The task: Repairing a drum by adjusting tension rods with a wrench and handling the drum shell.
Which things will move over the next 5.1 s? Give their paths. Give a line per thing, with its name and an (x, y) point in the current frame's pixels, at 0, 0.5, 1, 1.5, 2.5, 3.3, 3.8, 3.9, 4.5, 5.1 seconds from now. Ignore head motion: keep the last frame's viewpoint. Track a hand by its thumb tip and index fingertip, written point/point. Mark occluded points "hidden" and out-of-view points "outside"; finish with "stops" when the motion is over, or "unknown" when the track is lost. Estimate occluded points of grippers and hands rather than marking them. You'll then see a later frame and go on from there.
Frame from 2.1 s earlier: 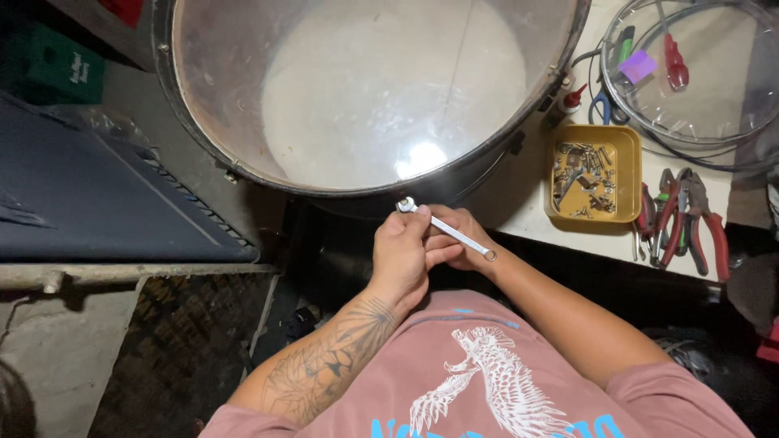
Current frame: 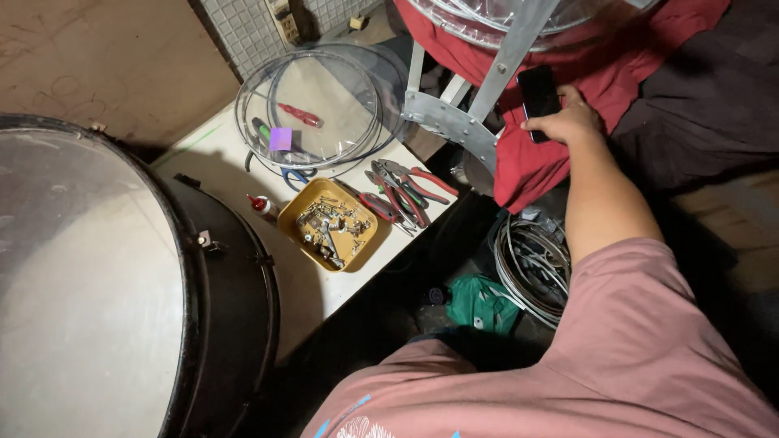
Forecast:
large black drum with clear head: (91, 292) (91, 292) (21, 361) (19, 368) (81, 362) (107, 345) (95, 341) (78, 358) (109, 338) (90, 343)
right hand: (524, 126)/(558, 94) (341, 314)/(346, 309) (181, 291)/(216, 301) (187, 335)/(244, 324) outside outside outside outside outside outside

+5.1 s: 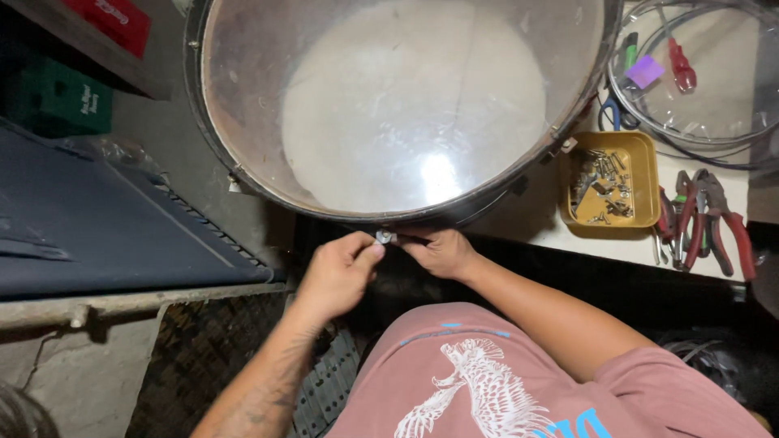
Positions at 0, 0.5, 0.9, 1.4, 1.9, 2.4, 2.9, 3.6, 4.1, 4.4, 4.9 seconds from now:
silver combination wrench: (363, 253) (385, 284) (419, 269) (397, 277) (380, 262) (587, 207) (612, 177) (589, 201) (610, 173) (563, 166) (609, 177)
large black drum with clear head: (402, 91) (401, 105) (405, 103) (412, 99) (365, 93) stops
left hand: (380, 248)/(382, 250) (381, 259)/(383, 257) (404, 246)/(408, 249) (398, 246)/(408, 255) (385, 267)/(386, 269) (586, 179)/(583, 182) (597, 154)/(594, 161) (591, 179)/(586, 175) (593, 148)/(601, 151) (571, 166)/(567, 175) (610, 156)/(597, 161)
right hand: (400, 242)/(392, 232) (397, 241)/(389, 233) (403, 247)/(396, 239) (403, 243)/(401, 229) (450, 237)/(460, 246) (557, 153)/(560, 143) (572, 160)/(564, 152) (560, 158)/(563, 143) (546, 176)/(543, 152) (558, 158)/(560, 143) (548, 171)/(545, 152)

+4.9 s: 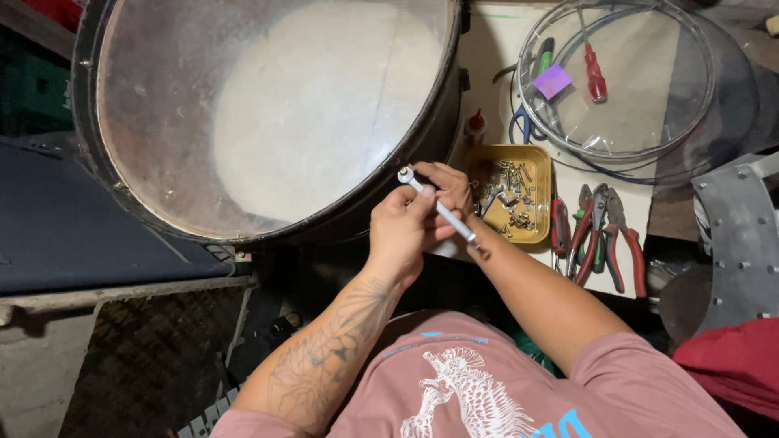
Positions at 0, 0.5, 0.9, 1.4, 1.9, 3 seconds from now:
silver combination wrench: (439, 208) (405, 194) (399, 203) (435, 211) (453, 178) (408, 257)
left hand: (433, 189)/(435, 191) (410, 191)/(418, 200) (397, 213)/(406, 220) (429, 195)/(435, 193) (437, 169)/(446, 166) (412, 266)/(408, 265)
right hand: (413, 194)/(413, 173) (411, 180)/(411, 168) (406, 182)/(410, 166) (406, 188)/(407, 174) (393, 190)/(392, 173) (463, 277)/(463, 268)

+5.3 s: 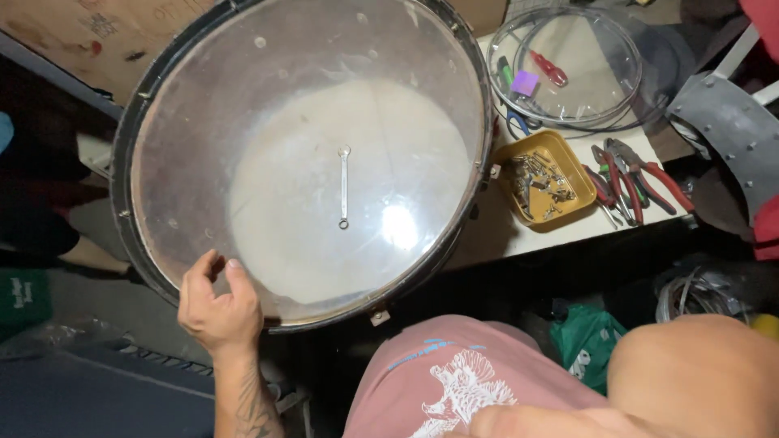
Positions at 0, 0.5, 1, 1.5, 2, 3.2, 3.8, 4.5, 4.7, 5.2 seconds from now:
left hand: (228, 262)/(214, 253) (227, 261)/(214, 253) (228, 312)/(195, 309) (336, 303)/(276, 300) (303, 278)/(277, 244) (333, 211)/(318, 164) (416, 344)/(412, 316) (443, 398)/(444, 377) (366, 403)/(360, 401) (363, 376)/(355, 383)

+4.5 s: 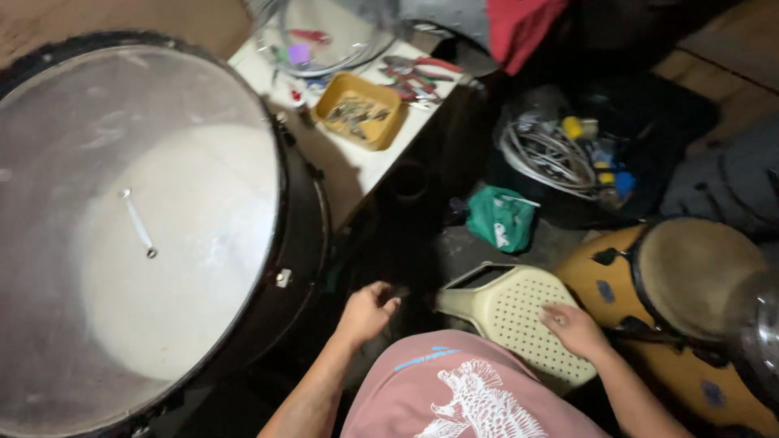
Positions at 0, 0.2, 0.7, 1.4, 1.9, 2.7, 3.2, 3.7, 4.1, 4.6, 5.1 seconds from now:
open wooden drum shell: hidden hidden hidden outside outside outside outside (327, 181) (177, 235) (154, 211) (131, 186)
left hand: (396, 303)/(389, 291) (360, 374)/(354, 377) (341, 355)/(339, 367) (486, 280)/(466, 284) outside outside outside (296, 340)/(283, 328) (213, 387)/(217, 391) (175, 332)/(190, 349) (159, 294)/(173, 311)
right hand: (545, 315)/(546, 308) (561, 372)/(569, 386) (542, 354)/(546, 353) outside outside outside unknown

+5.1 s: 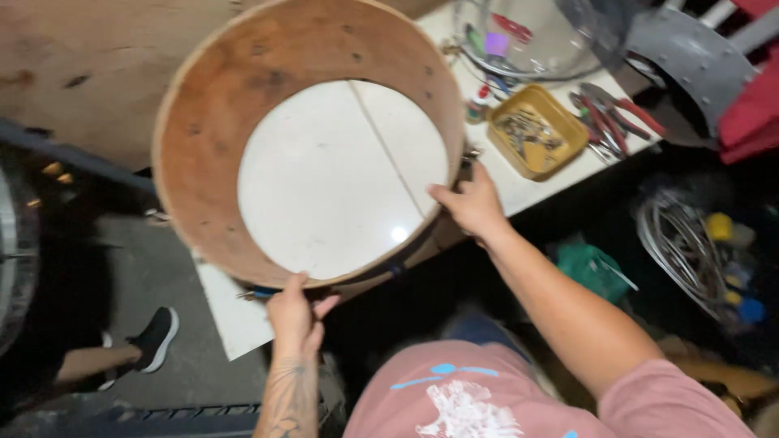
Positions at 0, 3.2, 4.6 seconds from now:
yellow tray of screws and hardware: (537, 131) (612, 165) (550, 146)
left hand: (307, 267)/(303, 280) (342, 407)/(346, 412) (488, 152)/(488, 147)
right hand: (421, 187)/(464, 161) (656, 192)/(659, 180) (469, 177)/(466, 160)

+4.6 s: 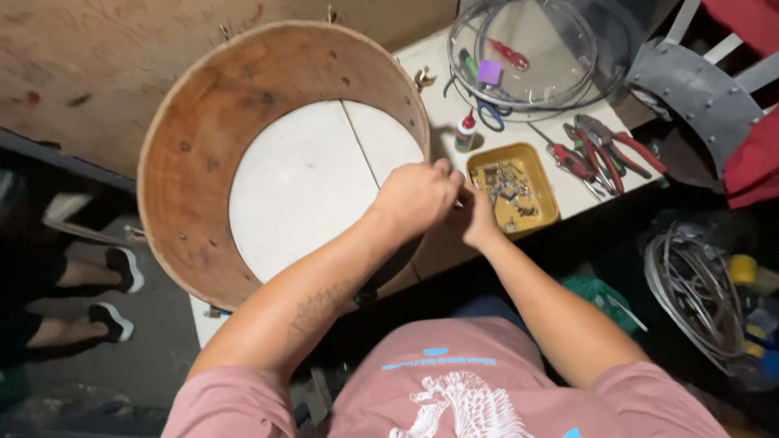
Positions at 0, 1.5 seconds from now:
left hand: (447, 192)/(449, 185) (436, 184)/(434, 180)
right hand: (444, 209)/(441, 192) (443, 192)/(444, 186)

